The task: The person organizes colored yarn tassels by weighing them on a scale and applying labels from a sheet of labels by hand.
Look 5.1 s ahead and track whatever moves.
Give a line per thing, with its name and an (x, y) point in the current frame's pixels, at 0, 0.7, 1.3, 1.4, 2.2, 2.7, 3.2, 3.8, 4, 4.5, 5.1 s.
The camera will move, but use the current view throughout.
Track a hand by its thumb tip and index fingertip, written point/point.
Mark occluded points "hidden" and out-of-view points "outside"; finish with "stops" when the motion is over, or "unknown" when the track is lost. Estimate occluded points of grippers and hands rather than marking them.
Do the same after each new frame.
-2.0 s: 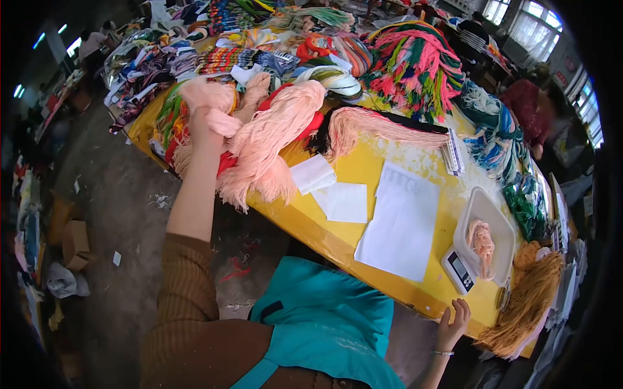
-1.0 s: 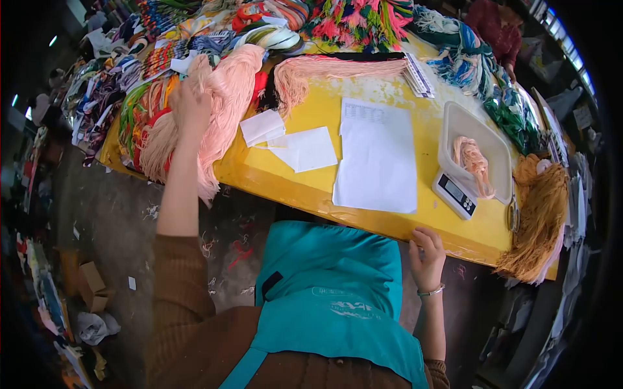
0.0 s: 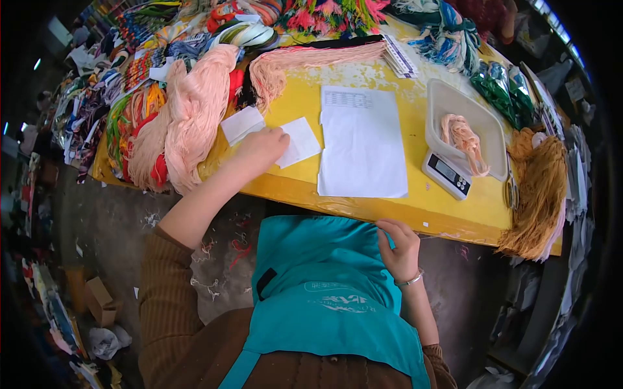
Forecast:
white sheet of numbered labels: (295, 142) (278, 131) (340, 174) (348, 177) (360, 195) (344, 184) (357, 183) (359, 171) stops
left hand: (268, 157)/(283, 142) (267, 144)/(268, 136) (298, 199)/(306, 183) (305, 203)/(311, 188) (355, 219)/(361, 208) (360, 217)/(367, 213) (350, 183)/(363, 182) (353, 175)/(364, 183) (353, 176)/(362, 185) (350, 170)/(359, 181) (341, 170)/(349, 174)
right hand: (382, 233)/(382, 225) (365, 237)/(366, 230) (366, 175)/(360, 169) (376, 174)/(369, 171) (385, 201)/(391, 188) (366, 215)/(371, 205) (370, 215)/(375, 213) (358, 218)/(364, 207) (380, 199)/(382, 191) (373, 207)/(378, 205) (389, 194)/(400, 184)

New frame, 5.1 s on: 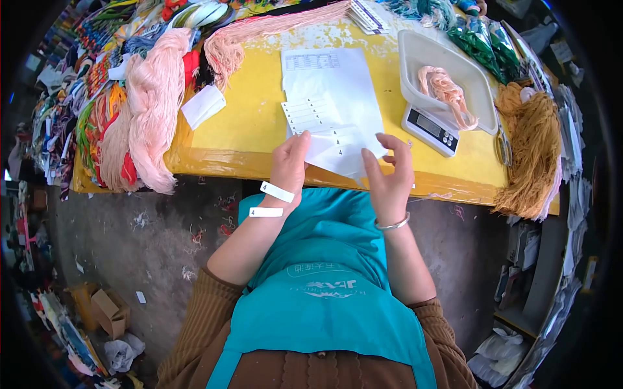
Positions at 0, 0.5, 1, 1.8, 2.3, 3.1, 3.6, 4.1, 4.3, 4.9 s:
white sheet of numbered labels: (328, 139) (330, 140) (320, 125) (337, 134) (345, 139) (357, 154) (363, 163) (361, 153) stops
white number 4 label: (266, 212) (263, 212) (276, 202) (270, 208) (277, 219) (288, 228) (293, 228) (297, 221) stops
white number 4 label: (277, 192) (279, 192) (290, 181) (285, 189) (291, 201) (305, 211) (307, 211) (306, 205) stops
white number 4 label: hidden hidden hidden (256, 228) (263, 236) (273, 244) (278, 243) (289, 238) stops
white number 4 label: hidden hidden hidden hidden (362, 148) (419, 179) (435, 204) (485, 232) (492, 230) (512, 226)
left hand: (306, 135)/(317, 139) (334, 151)/(334, 125) (329, 139)/(329, 113) (333, 149)/(338, 125) (339, 153)/(342, 131) (356, 175)/(359, 144) (356, 171)/(361, 151) (348, 165)/(353, 147) stops
right hand: (363, 155)/(375, 143) (362, 148)/(363, 140) (358, 160)/(360, 157) (369, 141)/(374, 126) (375, 153)/(378, 149) (426, 187)/(427, 187) (440, 209)/(440, 211) (480, 236)/(482, 227) (481, 243)/(485, 230) (506, 232)/(511, 229)

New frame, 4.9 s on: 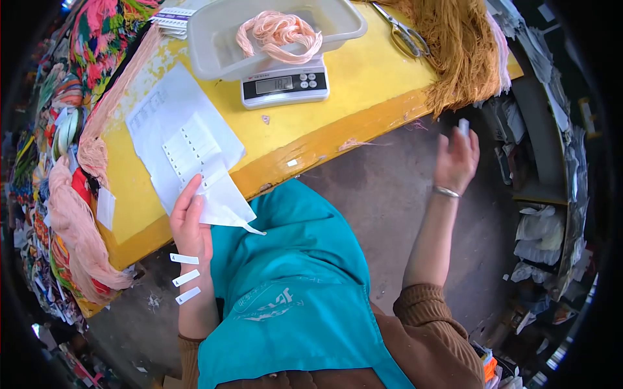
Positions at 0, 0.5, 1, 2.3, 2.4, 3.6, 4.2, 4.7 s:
white sheet of numbered labels: (206, 172) (209, 172) (209, 171) (177, 205) (176, 205) (156, 204) (168, 209) (174, 192)
white number 4 label: (186, 278) (187, 277) (186, 277) (176, 289) (178, 289) (172, 310) (177, 313) (184, 312)
white number 4 label: (185, 259) (186, 258) (186, 257) (176, 270) (177, 269) (167, 276) (173, 278) (183, 277)
white number 4 label: (188, 295) (188, 294) (187, 295) (177, 307) (179, 306) (180, 329) (183, 331) (190, 331)
white number 4 label: (463, 127) (378, 126) stops
white number 4 label: hidden hidden hidden (196, 202) (195, 200) (169, 293) (176, 296) (184, 296)
white number 4 label: hidden hidden hidden hidden hidden (162, 191) (180, 202) (194, 196)
left hand: (199, 198)/(198, 177) (200, 197)/(199, 177) (201, 197)/(201, 178) (187, 221)/(181, 198) (185, 220)/(179, 196) (162, 220)/(151, 199) (171, 222)/(159, 201) (184, 216)/(171, 192)
right hand: (459, 139)/(466, 130) (385, 132)/(390, 131) (368, 151)/(364, 151) (204, 202)/(199, 192) (202, 201)/(197, 191) (173, 190)/(167, 170) (189, 199)/(182, 190) (208, 195)/(202, 192)

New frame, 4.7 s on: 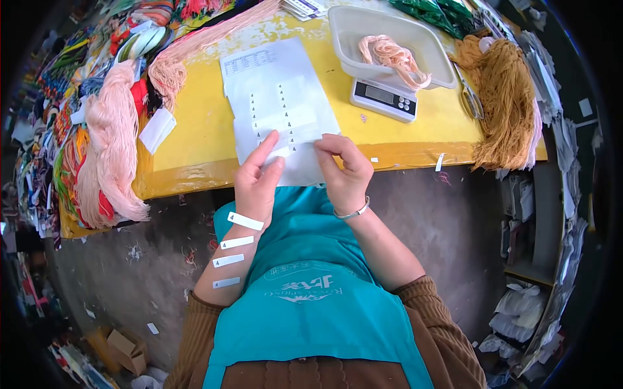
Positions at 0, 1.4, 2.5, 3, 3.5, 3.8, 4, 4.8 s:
white sheet of numbered labels: (284, 136) (298, 150) (311, 148) (313, 151) (304, 150) (303, 153) (300, 154) (291, 150)
white number 4 label: (229, 260) (222, 254) (237, 258) (231, 255) (229, 256) (229, 250) (228, 248) (217, 246)
white number 4 label: (245, 221) (241, 217) (259, 221) (255, 218) (251, 217) (253, 208) (252, 207) (232, 203)
white number 4 label: (226, 282) (221, 276) (232, 280) (227, 276) (224, 279) (223, 275) (223, 274) (215, 271)
white number 4 label: (237, 242) (230, 236) (247, 241) (242, 238) (239, 238) (240, 230) (239, 229) (224, 226)
white number 4 label: (306, 147) (407, 166) stops
white number 4 label: hidden (320, 157) (353, 167) (387, 170) stops
left hand: (281, 162)/(275, 136) (293, 166)/(293, 141) (303, 171)/(298, 139) (300, 169)/(304, 139) (299, 171)/(309, 146) (295, 160)/(311, 145) (290, 155)/(305, 141) (262, 144)/(279, 129)
right hand: (318, 152)/(319, 146) (333, 162)/(333, 148) (367, 177)/(372, 171) (377, 180)/(378, 184) (322, 168)/(321, 157) (318, 168)/(318, 160) (317, 169)/(317, 165) (367, 171)/(367, 180)

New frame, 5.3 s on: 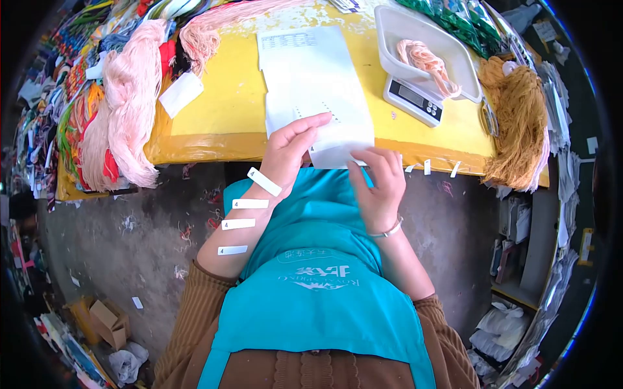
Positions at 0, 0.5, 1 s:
white sheet of numbered labels: (336, 136) (322, 136) (340, 133)
right hand: (353, 164)/(359, 157) (337, 152)/(339, 140) (354, 163)/(358, 162)

